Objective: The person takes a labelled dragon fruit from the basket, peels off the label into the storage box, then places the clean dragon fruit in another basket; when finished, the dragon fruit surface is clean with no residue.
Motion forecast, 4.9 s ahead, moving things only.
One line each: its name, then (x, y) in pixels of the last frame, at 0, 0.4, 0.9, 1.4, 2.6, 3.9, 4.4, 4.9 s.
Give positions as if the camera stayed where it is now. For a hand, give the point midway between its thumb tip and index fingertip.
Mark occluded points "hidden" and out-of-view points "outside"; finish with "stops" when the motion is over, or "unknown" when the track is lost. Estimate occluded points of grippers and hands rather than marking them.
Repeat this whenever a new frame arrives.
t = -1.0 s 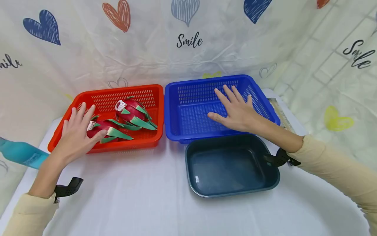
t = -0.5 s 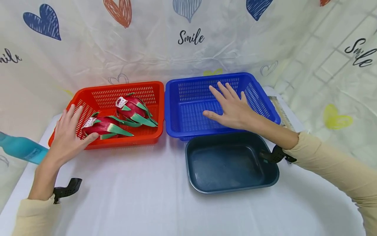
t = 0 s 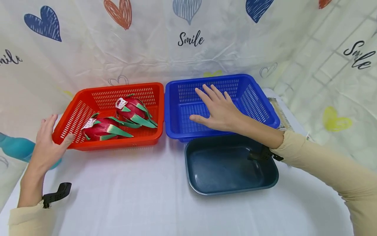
right hand: (198, 103) (173, 108) (127, 112) (100, 113) (88, 113) (91, 122) stops

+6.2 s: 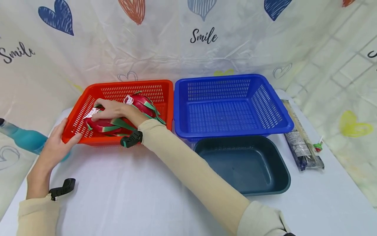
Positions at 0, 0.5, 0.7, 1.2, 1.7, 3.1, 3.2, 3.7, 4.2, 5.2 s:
red dragon fruit with green leaves: (104, 124) (95, 118) (86, 111) (83, 115) (106, 156) (136, 182) (136, 181) (140, 178) (144, 173) (145, 172)
white and red fruit label: (91, 113) (81, 107) (72, 99) (66, 104) (85, 152) (122, 182) (122, 181) (127, 177) (130, 170) (132, 170)
right hand: (96, 114) (87, 109) (78, 101) (73, 106) (97, 150) (130, 182) (131, 180) (135, 178) (140, 169) (145, 167)

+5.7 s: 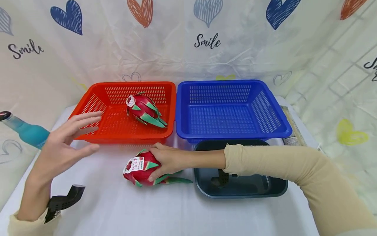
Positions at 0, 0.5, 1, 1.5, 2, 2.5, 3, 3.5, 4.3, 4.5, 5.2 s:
white and red fruit label: (134, 165) (137, 166) (137, 166) (137, 166) (137, 166) (137, 166) (137, 166) (139, 169) stops
left hand: (105, 134) (139, 161) (143, 167) (146, 168) (150, 169) (150, 168) (150, 169) (150, 170) stops

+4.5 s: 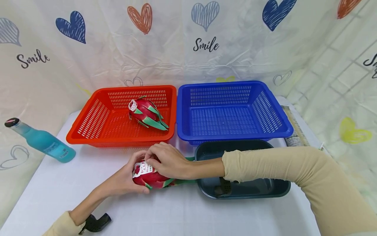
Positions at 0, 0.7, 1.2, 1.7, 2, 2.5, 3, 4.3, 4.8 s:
white and red fruit label: (143, 170) (142, 169) (143, 169) (143, 168) (142, 163) (159, 155) (193, 159) (214, 162) (215, 162)
right hand: (151, 162) (152, 161) (151, 161) (151, 160) (152, 156) (173, 148) (206, 156) (226, 162) (227, 162)

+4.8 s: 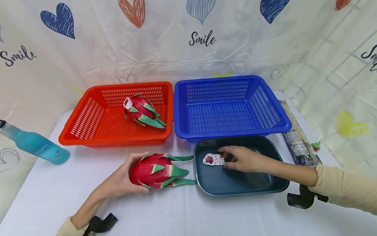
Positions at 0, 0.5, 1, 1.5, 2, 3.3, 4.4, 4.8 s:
red dragon fruit with green leaves: (153, 171) (153, 171) (154, 171) (154, 171) (154, 172) (154, 174) (142, 169) (159, 148)
right hand: (226, 160) (228, 158) (251, 129) (283, 107) (282, 110) (282, 113) stops

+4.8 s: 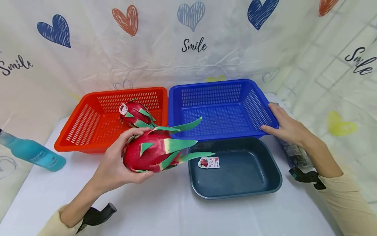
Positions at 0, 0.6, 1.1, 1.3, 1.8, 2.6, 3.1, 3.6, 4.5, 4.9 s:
red dragon fruit with green leaves: (153, 151) (202, 109) (222, 98) (226, 98) (226, 99) (220, 105) stops
left hand: (154, 152) (206, 109) (227, 96) (230, 96) (230, 96) (224, 102) (224, 102) (224, 100) (224, 92) (221, 89)

